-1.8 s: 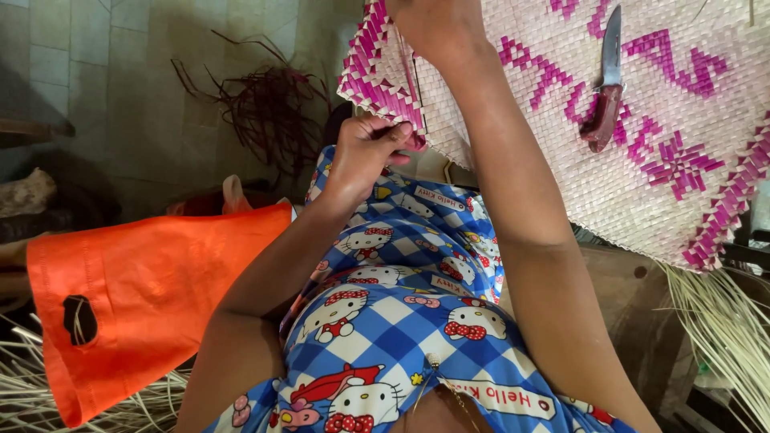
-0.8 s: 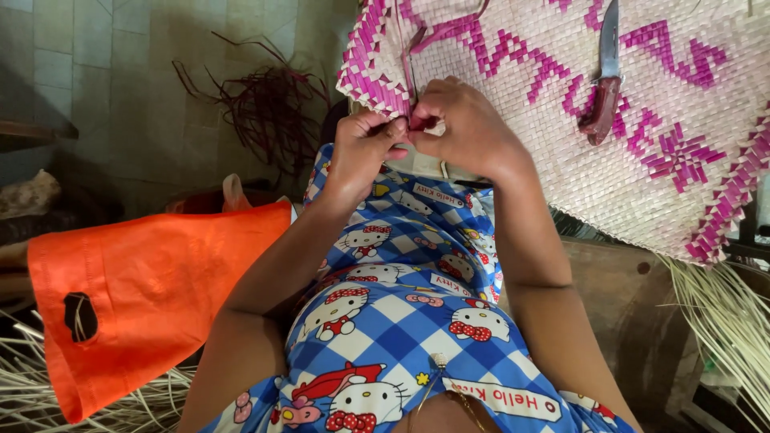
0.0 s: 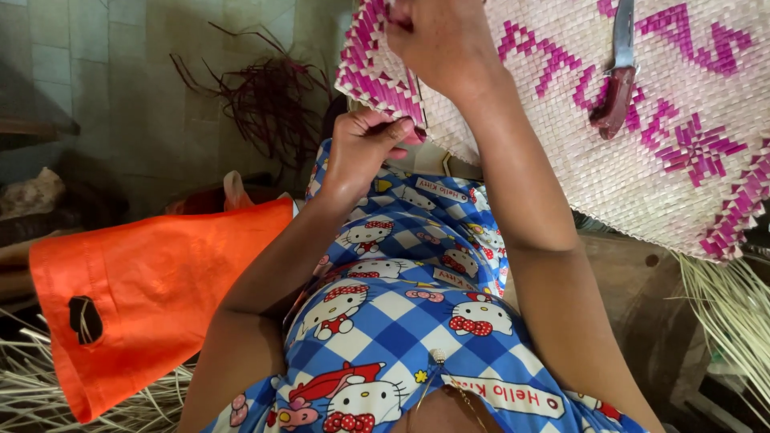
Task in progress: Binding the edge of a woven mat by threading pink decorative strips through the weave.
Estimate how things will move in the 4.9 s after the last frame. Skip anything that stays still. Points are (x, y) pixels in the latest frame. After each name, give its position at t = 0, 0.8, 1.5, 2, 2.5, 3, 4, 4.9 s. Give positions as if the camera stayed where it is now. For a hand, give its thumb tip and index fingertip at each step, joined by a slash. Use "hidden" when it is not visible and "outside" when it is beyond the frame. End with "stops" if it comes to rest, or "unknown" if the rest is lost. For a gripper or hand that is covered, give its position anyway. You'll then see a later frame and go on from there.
long pink strip: (409, 82) (391, 16) (364, 11) (353, 4) (423, 34) (413, 18) stops
thin metal needle: (420, 96) hidden hidden (408, 107) (406, 99) (410, 99) (404, 101) (403, 102)
left hand: (407, 125)/(408, 126) (407, 123)/(409, 125) (405, 119)/(410, 132) (408, 130)/(402, 139) (401, 129)/(404, 135) (417, 146)/(398, 137) (410, 140)/(399, 127) (410, 140)/(395, 133)
right hand: (401, 29)/(411, 39) (368, 8)/(375, 10) (359, 12)/(364, 14) (353, 19)/(361, 15) (412, 63)/(411, 68) (403, 50)/(405, 49) (400, 44)/(400, 42) (398, 51)/(402, 50)

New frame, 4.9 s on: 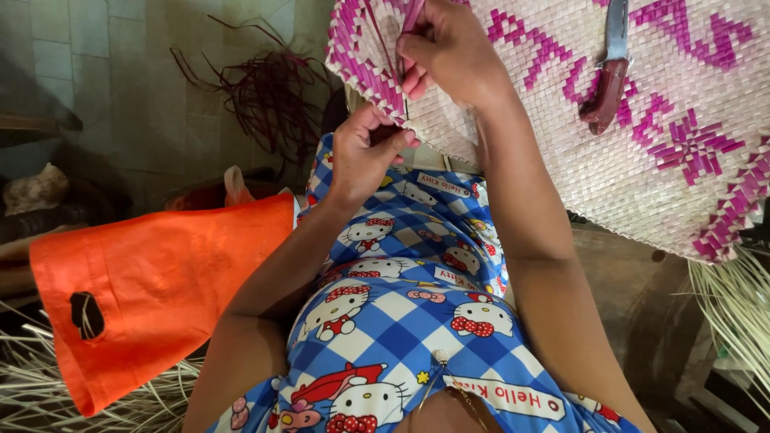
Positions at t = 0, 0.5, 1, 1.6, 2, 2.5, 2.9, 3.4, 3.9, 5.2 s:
woven mat with pink lettering: (579, 99) (580, 98) (579, 95) (581, 100) (578, 98) (581, 96) (585, 96) (587, 87) (594, 84) (582, 93)
long pink strip: (411, 17) (409, 27) (408, 65) (403, 63) (409, 66) (400, 55) (412, 58) (399, 51) (409, 65) (400, 59)
thin metal needle: (404, 99) (407, 97) (414, 141) (419, 147) (430, 159) (428, 154) (433, 168) (430, 156) (439, 165) (434, 150)
left hand: (411, 138)/(395, 131) (402, 130)/(401, 125) (401, 118)/(405, 118) (398, 96)/(395, 110) (405, 110)/(406, 117) (409, 111)/(415, 116) (424, 92)/(411, 85) (412, 90)/(404, 91) (421, 105)/(427, 98) (406, 89)/(412, 90)
right hand: (399, 47)/(403, 46) (398, 64)/(401, 58) (415, 99)/(420, 98) (426, 166)/(419, 170) (475, 142)/(460, 160) (395, 52)/(395, 45) (438, 153)/(435, 161) (435, 180)/(430, 180) (405, 32)/(415, 52) (435, 148)/(435, 134)

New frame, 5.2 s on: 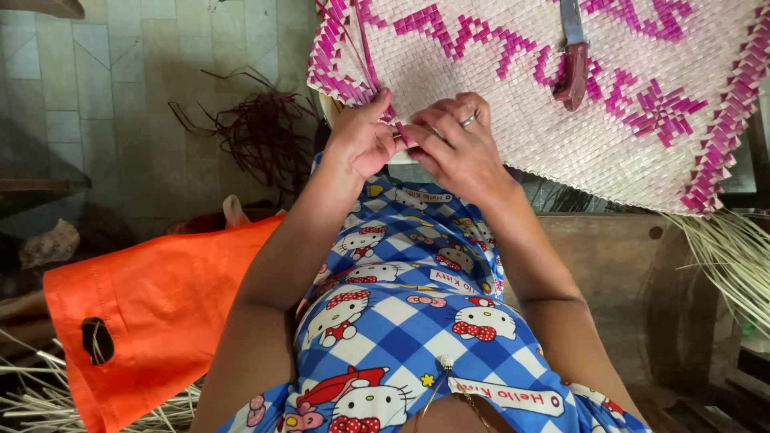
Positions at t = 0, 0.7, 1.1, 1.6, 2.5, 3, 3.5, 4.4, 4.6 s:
long pink strip: (369, 66) (368, 70) (372, 60) (409, 137) (430, 162) (466, 190) (443, 198) (433, 193) (432, 193)
thin metal needle: (405, 144) (400, 168) (402, 166) hidden hidden hidden hidden (445, 155) (441, 154)
left hand: (381, 94)/(389, 95) (360, 87)/(395, 97) (409, 97)/(398, 105) (411, 100)/(392, 88) (390, 99)/(390, 102) (391, 94)/(388, 87) (415, 118)/(407, 109) (419, 110)/(407, 109) (420, 108)/(407, 111)
right hand: (407, 143)/(404, 130) (397, 145)/(395, 140) (398, 140)/(395, 136) (432, 205)/(423, 200) (470, 249)/(459, 248) (559, 359)/(564, 351) (549, 218)/(555, 225) (454, 178)/(446, 167) (452, 177)/(445, 166)

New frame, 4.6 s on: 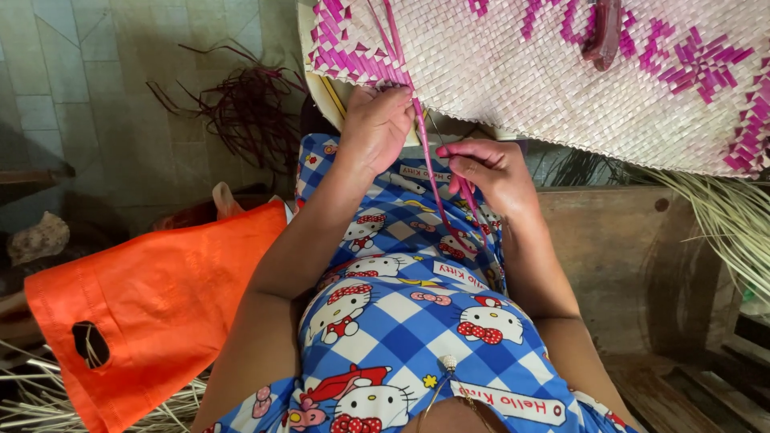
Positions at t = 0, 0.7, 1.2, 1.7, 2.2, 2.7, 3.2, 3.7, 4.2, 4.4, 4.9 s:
long pink strip: (431, 180) (431, 181) (431, 172) (424, 171) (425, 171) (413, 169) (409, 168) (413, 172) stops
thin metal needle: (440, 137) (441, 138) (440, 131) (432, 130) (431, 127) (432, 121) (432, 115) (426, 119) (424, 116) (422, 113) (417, 103)
left hand: (417, 87)/(403, 91) (414, 90)/(401, 88) (412, 87)/(398, 94) (400, 94)/(391, 89) (400, 93)/(392, 84) (399, 93)/(386, 95) (407, 100)/(402, 100) (397, 87)/(393, 98) (397, 85)/(394, 95) stops
right hand: (452, 162)/(444, 150) (451, 160)/(444, 148) (457, 152)/(449, 141) (452, 153)/(444, 137) (450, 151)/(439, 134) (444, 141)/(438, 131) (440, 130)/(434, 128) stops

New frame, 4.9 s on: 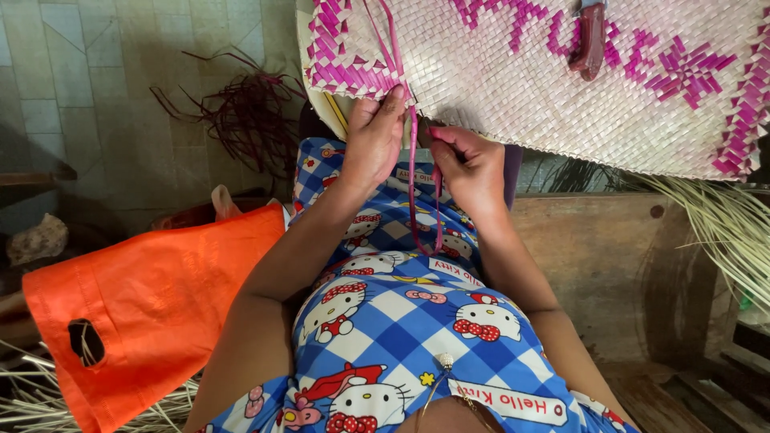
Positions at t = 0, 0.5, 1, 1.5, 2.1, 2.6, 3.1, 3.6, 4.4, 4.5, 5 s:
long pink strip: (413, 180) (411, 179) (413, 176) (406, 155) (418, 162) (416, 147) (418, 149) (417, 149) (419, 147) (422, 146) (426, 140)
thin metal needle: (417, 108) (421, 112) (422, 108) (416, 107) (402, 86) (418, 97) stops
left hand: (400, 95)/(400, 98) (397, 95)/(397, 95) (397, 79)/(406, 91) (388, 77)/(399, 79) (390, 87)/(395, 86) (407, 105)/(409, 100) (405, 93)/(414, 101) (399, 89)/(411, 93) (406, 96)/(411, 96) (404, 95)/(410, 93) (397, 87)/(406, 80)
right hand: (440, 140)/(431, 133) (434, 139)/(427, 132) (433, 139)/(430, 130) (434, 138)/(430, 139) (419, 141)/(417, 151) (411, 68)/(378, 44) (398, 29)/(405, 37) (418, 39)/(413, 46) (411, 77)/(400, 69) (412, 82)/(413, 80) (428, 30)/(427, 32)

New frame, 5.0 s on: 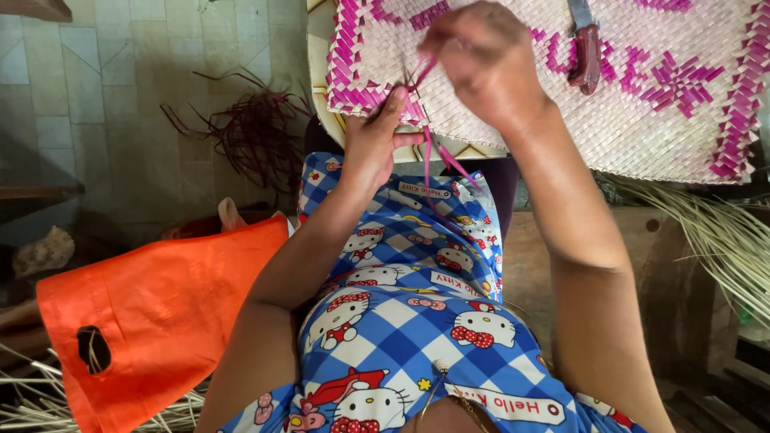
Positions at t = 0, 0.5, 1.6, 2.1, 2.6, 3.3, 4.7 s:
left hand: (399, 101)/(407, 93) (396, 106)/(403, 95) (404, 110)/(407, 91) (396, 107)/(400, 96) (406, 110)/(410, 104) (408, 106)/(411, 99) (383, 88)/(396, 91)
right hand: (427, 48)/(426, 50) (432, 30)/(431, 41) (404, 74)/(408, 69) (421, 63)/(418, 58) (399, 78)/(399, 71) (403, 84)/(410, 89) (454, 196)/(437, 181)

